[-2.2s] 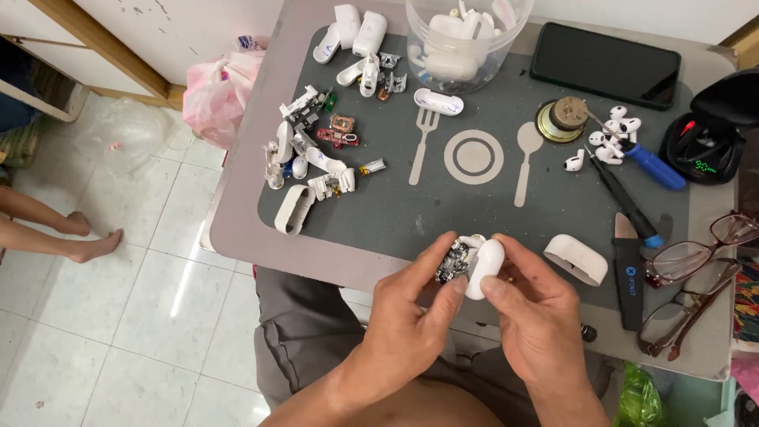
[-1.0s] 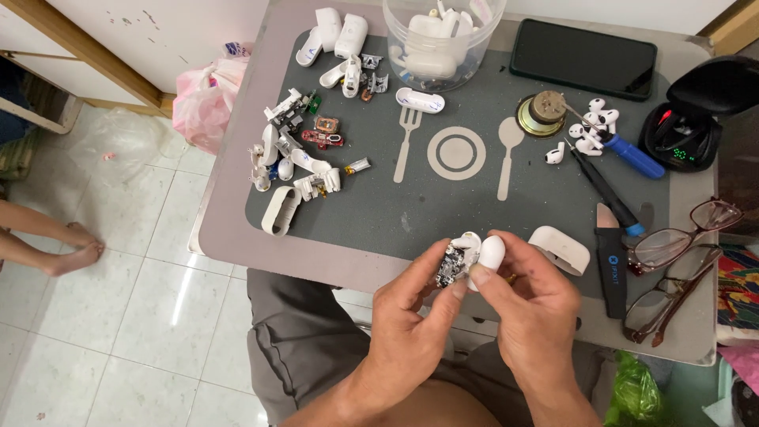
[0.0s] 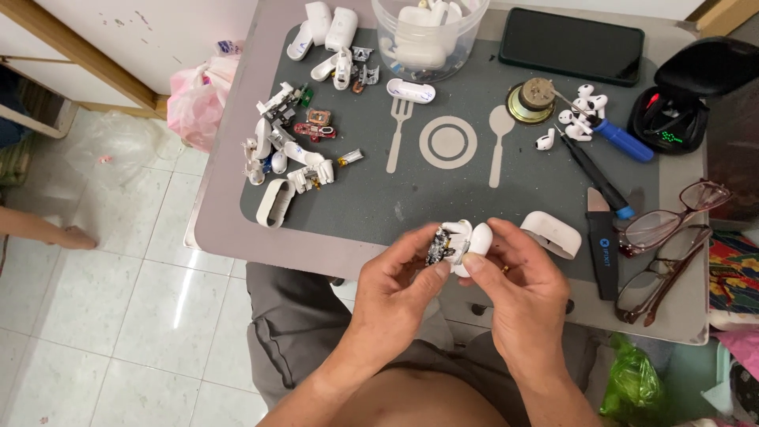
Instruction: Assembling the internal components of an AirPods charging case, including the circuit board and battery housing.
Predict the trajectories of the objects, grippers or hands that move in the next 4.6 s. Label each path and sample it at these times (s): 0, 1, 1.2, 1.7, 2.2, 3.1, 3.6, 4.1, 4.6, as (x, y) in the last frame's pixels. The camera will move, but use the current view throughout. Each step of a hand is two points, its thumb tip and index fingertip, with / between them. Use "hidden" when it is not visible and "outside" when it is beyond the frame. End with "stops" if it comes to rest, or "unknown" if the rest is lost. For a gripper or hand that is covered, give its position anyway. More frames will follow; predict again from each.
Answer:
white AirPods case inner assembly with lid and circuit board: (460, 246) (458, 248) (457, 248) (460, 248) (484, 255) (576, 293) (509, 224) (458, 217) (480, 204)
white AirPods case outer shell: (550, 234) (550, 234) (550, 234) (550, 234) (550, 234) (517, 213) (408, 217) (400, 200) (414, 191)
slim black precision screwdriver: hidden (572, 295) (572, 295) (572, 295) (572, 295) (572, 295) (572, 295) (489, 163) (483, 155)
left hand: (442, 274)/(445, 230) (441, 273)/(457, 239) (440, 272)/(453, 238) (444, 268)/(458, 239) (468, 277)/(486, 234) (500, 218)/(536, 204) (402, 236)/(406, 189) (404, 210)/(400, 185) (404, 208)/(406, 175)
right hand: (472, 265)/(490, 223) (458, 279)/(475, 231) (460, 282)/(467, 229) (469, 280)/(473, 231) (490, 288)/(492, 239) (580, 329)/(594, 276) (514, 248)/(520, 206) (466, 238)/(465, 199) (495, 227)/(485, 189)

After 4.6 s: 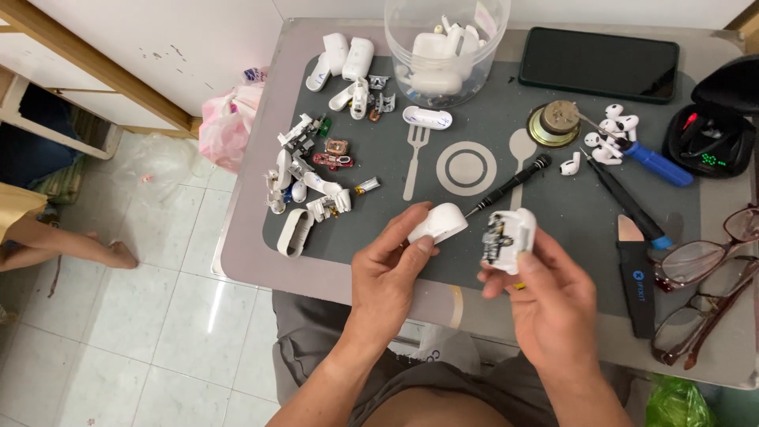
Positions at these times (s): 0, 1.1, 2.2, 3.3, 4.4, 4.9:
white AirPods case inner assembly with lid and circuit board: (508, 240) (518, 251) (495, 246) (496, 247) (497, 247) (504, 249)
white AirPods case outer shell: (438, 224) (475, 247) (449, 238) (467, 242) (468, 243) (474, 243)
left hand: (427, 245)/(429, 211) (475, 272)/(469, 225) (446, 260)/(437, 214) (465, 271)/(456, 223) (469, 273)/(460, 226) (471, 270)/(469, 225)
right hand: (524, 265)/(512, 223) (537, 278)/(518, 232) (509, 276)/(510, 229) (495, 278)/(506, 228) stops

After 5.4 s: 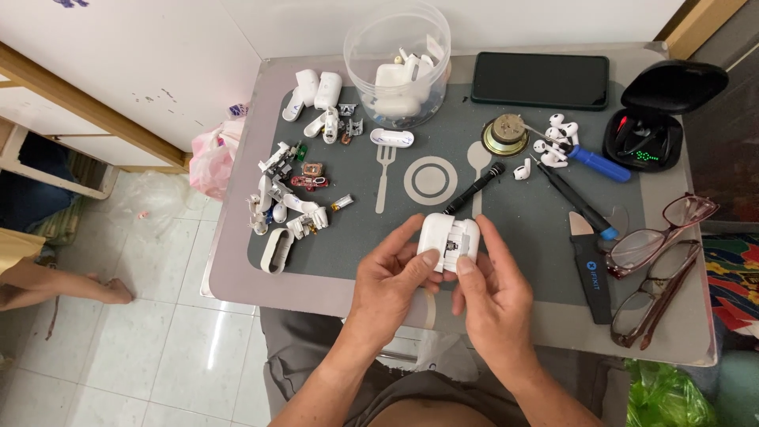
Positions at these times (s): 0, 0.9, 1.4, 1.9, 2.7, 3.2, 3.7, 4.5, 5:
left hand: (431, 260)/(425, 220) (408, 243)/(417, 220) (398, 237)/(423, 222) (400, 243)/(427, 227) (399, 239)/(422, 224) (420, 253)/(423, 224) (424, 256)/(432, 229) (428, 260)/(434, 231) (433, 267)/(435, 231)
right hand: (462, 270)/(477, 222) (464, 266)/(482, 221) (478, 270)/(481, 225) (492, 268)/(485, 227) (492, 269)/(489, 225) (490, 269)/(489, 225) (483, 271)/(491, 223) (480, 272)/(490, 222) (476, 274)/(487, 223)

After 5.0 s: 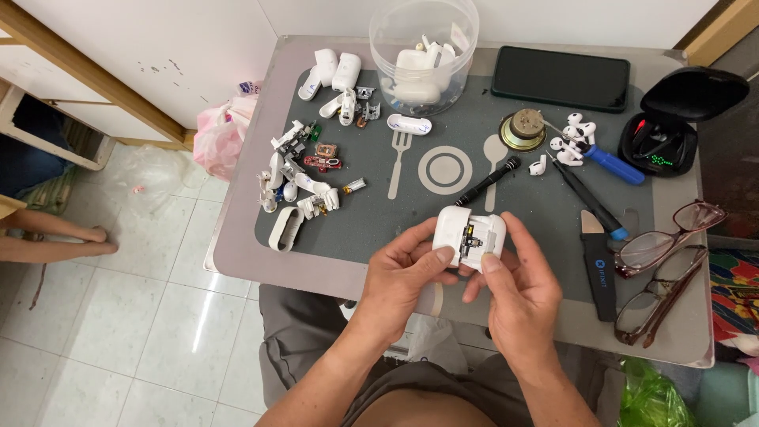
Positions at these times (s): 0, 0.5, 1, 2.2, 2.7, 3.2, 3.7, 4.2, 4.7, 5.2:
white AirPods case inner assembly with lid and circuit board: (483, 240) (481, 241) (468, 244) (455, 274) (462, 273) (461, 267) (460, 259) (452, 248) stops
white AirPods case outer shell: (452, 234) (456, 237) (453, 239) (455, 263) (463, 263) (461, 258) (460, 261) (453, 255) (457, 257) (460, 263)
left hand: (444, 256)/(447, 222) (449, 263)/(448, 226) (445, 261)/(449, 227) (435, 285)/(452, 241) (447, 283)/(454, 240) (445, 279)/(461, 236) (450, 287)/(447, 236) (426, 242)/(445, 242) (439, 256)/(450, 242) (425, 240)/(446, 250)
right hand: (487, 267)/(501, 217) (481, 268)/(499, 219) (468, 272)/(484, 217) (467, 284)/(468, 240) (470, 284)/(472, 241) (467, 280)/(474, 239) (465, 287)/(480, 234) (469, 269)/(462, 246) (474, 270)/(466, 247) (474, 276)/(470, 246)

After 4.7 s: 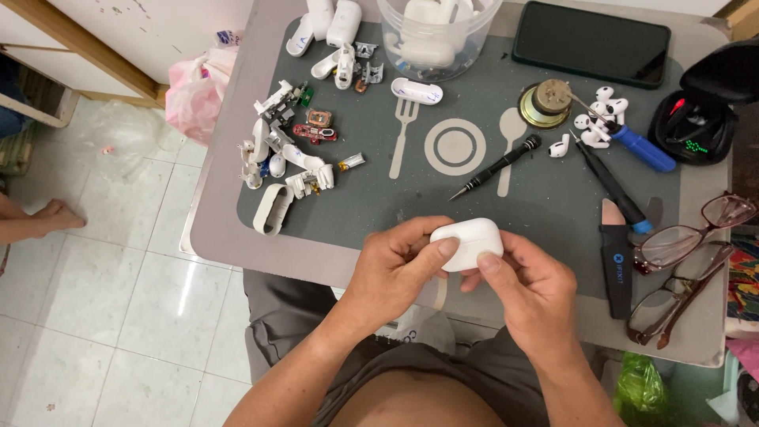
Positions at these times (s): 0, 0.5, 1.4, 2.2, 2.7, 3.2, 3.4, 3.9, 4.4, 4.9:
white AirPods case inner assembly with lid and circuit board: (466, 241) (467, 238) (459, 255) (460, 251) (468, 249) (463, 256) (462, 259) (457, 265) (439, 267) (429, 266)
white AirPods case outer shell: (467, 249) (469, 255) (462, 271) (461, 267) (467, 256) (462, 264) (460, 269) (456, 280) (439, 283) (428, 280)
left hand: (450, 249)/(461, 232) (434, 231)/(456, 240) (433, 225)/(446, 269) (427, 218)/(417, 265) (441, 246)/(454, 230) (431, 257)/(438, 249) (427, 240)/(429, 264) (428, 225)/(413, 270) (426, 226)/(416, 270) (424, 233)/(435, 264)
right hand: (485, 263)/(476, 237) (485, 269)/(480, 235) (483, 286)/(483, 248) (471, 287)/(473, 250) (471, 278)/(474, 247) (464, 288)/(465, 257) (461, 294)/(468, 258) (463, 301)/(469, 265) (460, 304)/(462, 267) (458, 299)/(459, 265)

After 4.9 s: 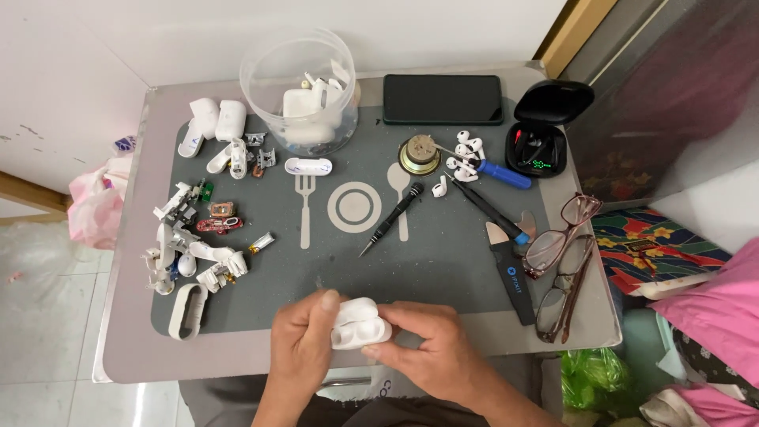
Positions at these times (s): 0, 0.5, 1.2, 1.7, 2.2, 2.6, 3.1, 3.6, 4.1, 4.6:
white AirPods case inner assembly with lid and circuit board: (358, 323) (361, 314) (246, 75) (279, 109) stops
white AirPods case outer shell: (361, 337) (363, 327) (247, 81) (277, 113) stops
white hollow case shell with gray interior: (187, 311) (187, 311) (187, 311) (187, 311) (187, 311) (187, 311) (172, 322) (164, 347) (321, 319) (362, 310)
left hand: (333, 297)/(352, 323) (333, 299)/(357, 311) (259, 101)/(241, 51) (284, 122)/(275, 96) outside (160, 360)/(120, 337) (173, 337)/(140, 317) (164, 360)/(133, 340) (311, 353)/(302, 316) (340, 342)/(337, 306)
right hand: (373, 353)/(366, 320) (375, 346)/(370, 311) (382, 332)/(377, 311) (380, 328)/(373, 311) (385, 336)/(373, 314) (397, 326)/(392, 304) (402, 319)/(394, 300) (392, 325)/(388, 304) (382, 319)/(370, 283) (379, 322)/(374, 292)

